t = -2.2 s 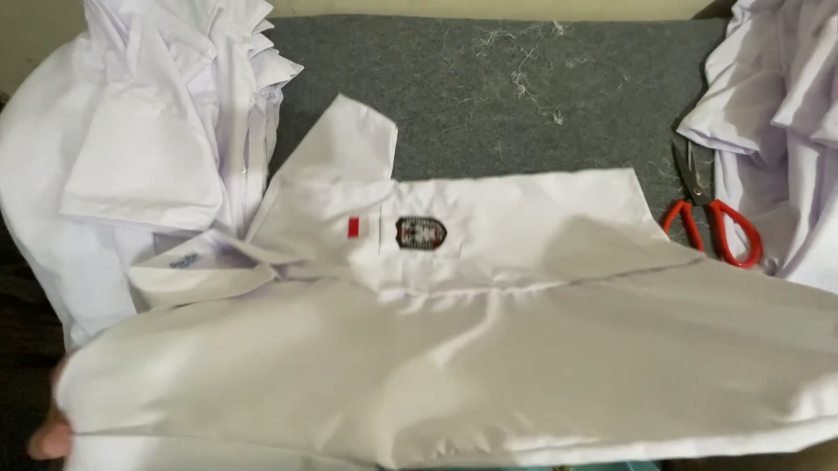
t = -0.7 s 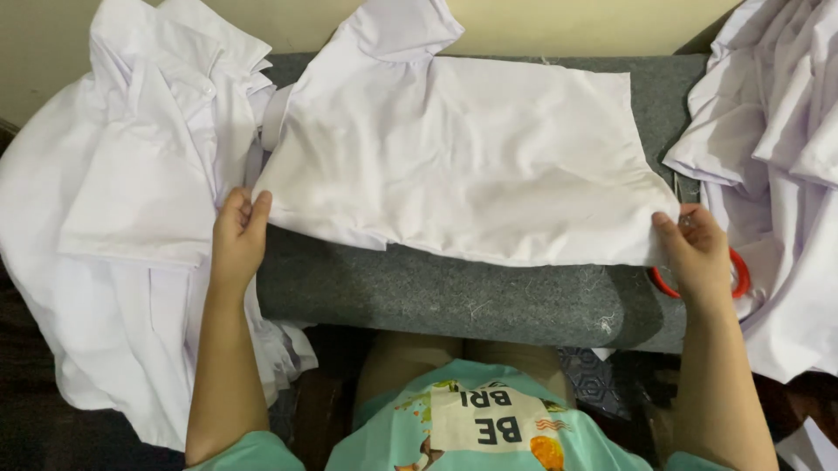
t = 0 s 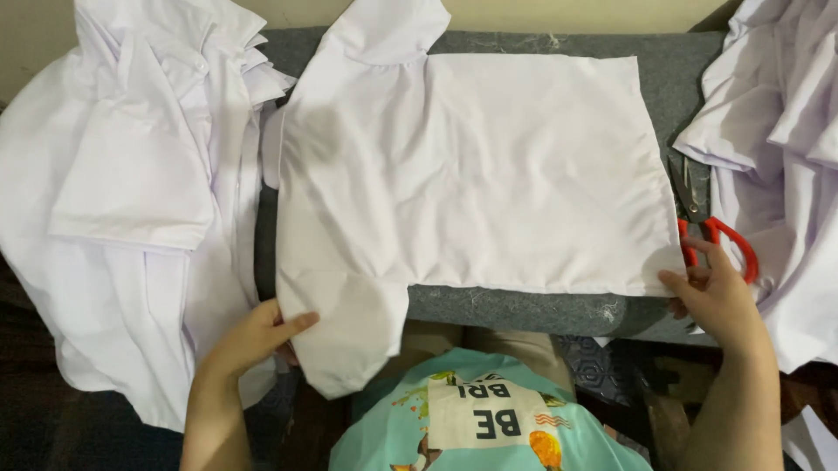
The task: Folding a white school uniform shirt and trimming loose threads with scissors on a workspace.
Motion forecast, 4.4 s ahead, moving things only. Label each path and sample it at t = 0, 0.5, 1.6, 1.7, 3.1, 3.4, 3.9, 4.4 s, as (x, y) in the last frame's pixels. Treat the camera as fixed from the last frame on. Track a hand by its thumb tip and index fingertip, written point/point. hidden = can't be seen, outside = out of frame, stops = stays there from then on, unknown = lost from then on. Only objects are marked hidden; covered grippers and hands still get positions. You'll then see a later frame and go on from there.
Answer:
white school uniform shirt: (465, 177) (466, 176) (464, 185) (464, 187) (464, 199) (460, 196) (466, 188) (460, 176)
left hand: (312, 310)/(313, 301) (292, 225)/(267, 194) (350, 130)/(335, 115) (372, 111)/(358, 95) (352, 58)/(326, 34) (325, 55)/(312, 62) (330, 58)/(321, 45) (337, 103)/(333, 93)
right hand: (668, 273)/(682, 244) (667, 273)/(680, 247) (565, 148)/(596, 120) (568, 118)/(596, 96) (587, 66)/(604, 53) (619, 70)/(631, 73) (604, 65)/(619, 57) (592, 104)/(613, 92)

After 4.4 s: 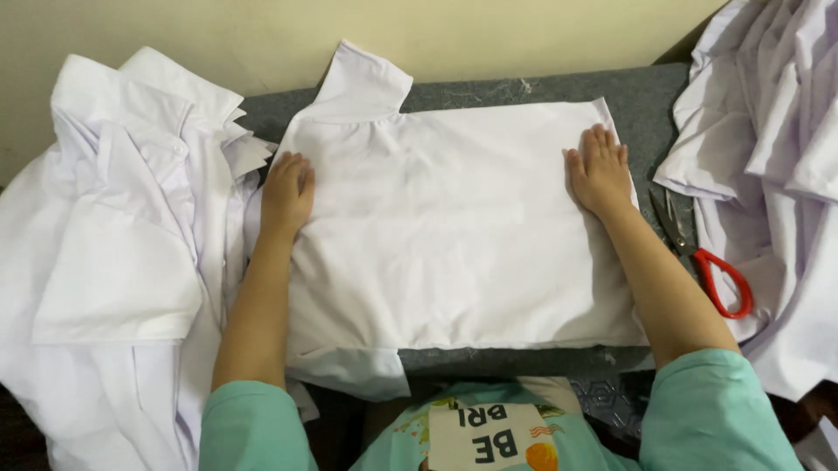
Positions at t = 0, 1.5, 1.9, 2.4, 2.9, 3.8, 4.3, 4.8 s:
left hand: (314, 172)/(309, 162) (268, 312)/(261, 323) (273, 327)/(261, 341) (462, 334)/(450, 304) (576, 387)/(584, 354) (576, 386)/(589, 353) stops
right hand: (567, 152)/(587, 136) (647, 333)/(667, 340) (664, 340)/(673, 342) (561, 312)/(562, 293) (616, 309)/(616, 303) (623, 252)/(625, 247) (615, 274)/(620, 269) (590, 305)/(598, 304)

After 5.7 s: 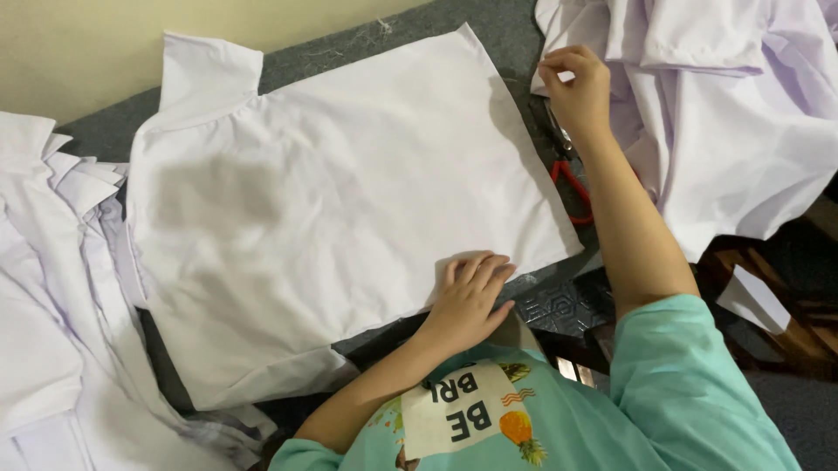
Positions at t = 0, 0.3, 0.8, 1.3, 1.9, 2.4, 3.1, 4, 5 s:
white school uniform shirt: (340, 200) (340, 200) (340, 200) (340, 200) (340, 200) (340, 200) (340, 200) (361, 202) (348, 193)
left hand: (513, 302)/(513, 269) (522, 297)/(524, 267) (525, 299)/(536, 263) (566, 312)/(575, 291) (500, 269)/(491, 233) (501, 270)/(494, 236) (483, 287)/(492, 256) (163, 100)/(143, 131) (161, 110)/(109, 87)
right hand: (543, 72)/(537, 71) (546, 240)/(537, 231) (554, 257)/(555, 251) (548, 122)/(550, 119) (413, 185)/(412, 182) (408, 139)/(411, 140) (534, 30)/(531, 34) outside/(469, 5) (448, 34)/(456, 2)

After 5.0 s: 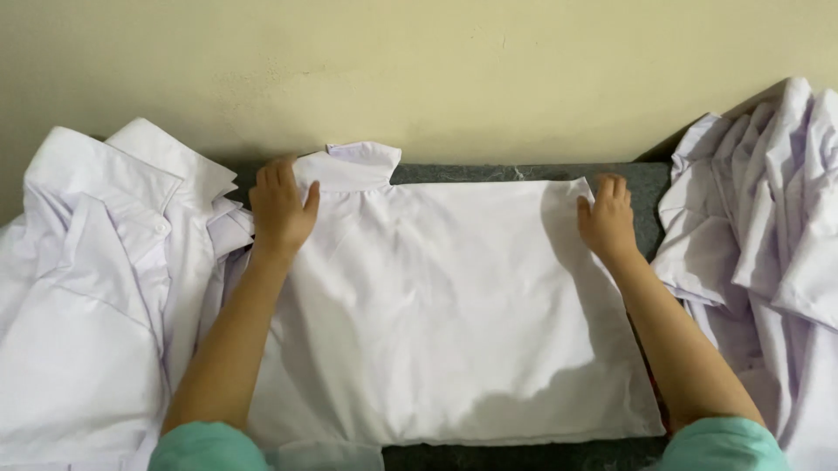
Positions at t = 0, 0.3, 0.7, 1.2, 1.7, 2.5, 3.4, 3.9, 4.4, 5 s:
white school uniform shirt: (443, 307) (433, 298) (431, 298) (430, 293) (430, 281) (432, 294) (430, 294) (424, 288) stops
left hand: (320, 190)/(293, 164) (328, 324)/(293, 293) (302, 350)/(271, 320) (265, 445)/(233, 426) (257, 451)/(256, 452) outside outside outside (645, 394)/(660, 387) (636, 424)/(636, 422)
right hand: (579, 203)/(596, 182) (518, 322)/(533, 288) (576, 346)/(603, 315) (608, 417)/(622, 382) outside/(491, 417) (382, 470)/(377, 463) (637, 378)/(628, 405) (725, 433)/(715, 432) (665, 453)/(665, 433) (639, 435)/(658, 426)

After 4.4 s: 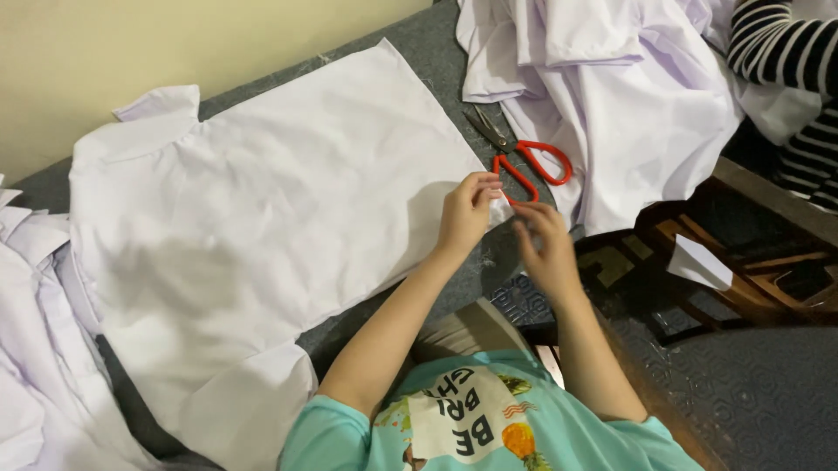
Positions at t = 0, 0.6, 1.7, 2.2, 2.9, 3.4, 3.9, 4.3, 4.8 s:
white school uniform shirt: (281, 203) (282, 199) (281, 197) (285, 207) (291, 208) (306, 198) (298, 200) stops
left hand: (492, 192)/(498, 179) (498, 220)/(498, 219) (469, 200)/(481, 195) (449, 258)/(446, 227) (365, 321)/(374, 305) (172, 416)/(132, 410) (174, 409)/(168, 401) (243, 436)/(253, 424) (260, 451)/(265, 422)
right hand: (517, 225)/(511, 210) (507, 228)/(517, 214) (507, 214)/(512, 208) (514, 208)/(517, 209) (494, 207)/(501, 197) (310, 414)/(293, 393) (317, 407)/(305, 401) (323, 410)/(328, 406) (328, 390)/(331, 382)

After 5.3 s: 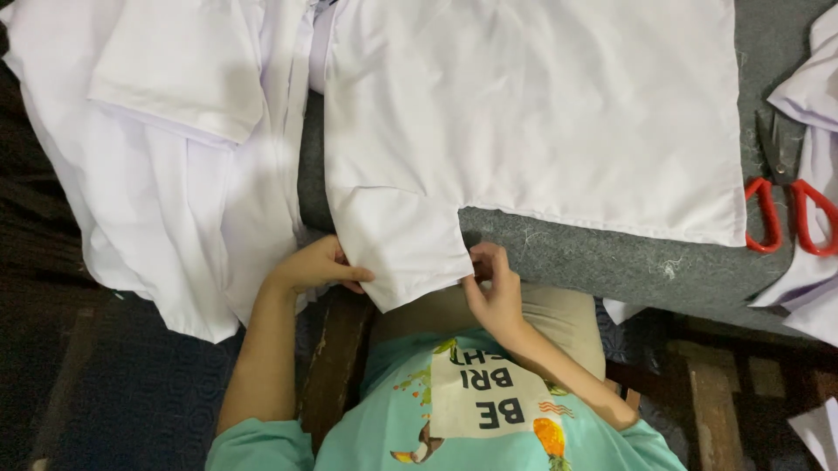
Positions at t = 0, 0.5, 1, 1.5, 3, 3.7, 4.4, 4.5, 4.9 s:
white school uniform shirt: (521, 92) (519, 90) (523, 90) (532, 78) (538, 53) (533, 98) (539, 90) stops
left hand: (368, 281)/(378, 258) (378, 276)/(384, 258) (376, 289)/(376, 297) (358, 220)/(367, 224) (340, 86)/(331, 102) (328, 132)/(318, 140) (372, 133)/(357, 110) (431, 161)/(434, 140) (492, 198)/(502, 155)
right hand: (462, 267)/(471, 252) (460, 274)/(451, 269) (617, 238)/(622, 216) (716, 222)/(714, 208) (755, 139)/(754, 159) (740, 206)/(739, 213) (718, 184)/(764, 165) (679, 172)/(711, 148) (510, 215)/(508, 171)

